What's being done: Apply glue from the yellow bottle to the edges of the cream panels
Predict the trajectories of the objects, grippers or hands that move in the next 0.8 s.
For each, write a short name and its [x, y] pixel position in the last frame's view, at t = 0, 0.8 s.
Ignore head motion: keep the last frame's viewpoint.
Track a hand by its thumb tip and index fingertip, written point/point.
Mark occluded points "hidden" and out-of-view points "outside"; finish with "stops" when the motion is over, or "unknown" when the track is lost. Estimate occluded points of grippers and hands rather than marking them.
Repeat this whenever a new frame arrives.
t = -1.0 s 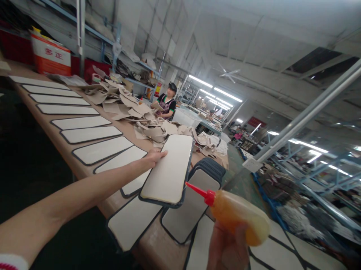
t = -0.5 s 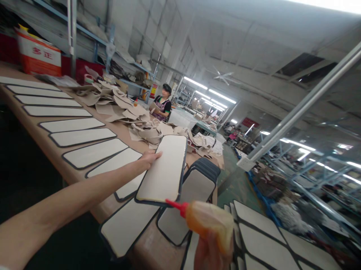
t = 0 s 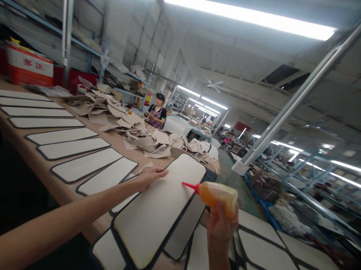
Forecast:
yellow glue bottle with red nozzle: [217, 197] [188, 204]
cream panel with dark edging: [158, 210] [142, 205]
left hand: [172, 175]/[167, 178] [158, 176]/[160, 173]
right hand: [220, 195]/[228, 192] [192, 207]/[200, 203]

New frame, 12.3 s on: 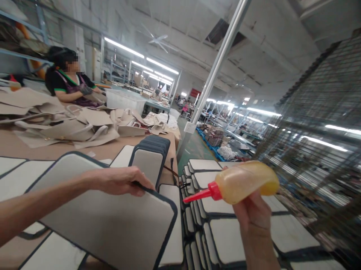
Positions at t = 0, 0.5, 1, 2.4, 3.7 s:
yellow glue bottle with red nozzle: [244, 182] [208, 188] [205, 192] [209, 201] hidden
cream panel with dark edging: [117, 206] [62, 239] [51, 248] [29, 248] [29, 247]
right hand: [254, 182]/[248, 164] [215, 184]/[210, 167] [212, 186]/[207, 169] [216, 200]/[215, 182] unknown

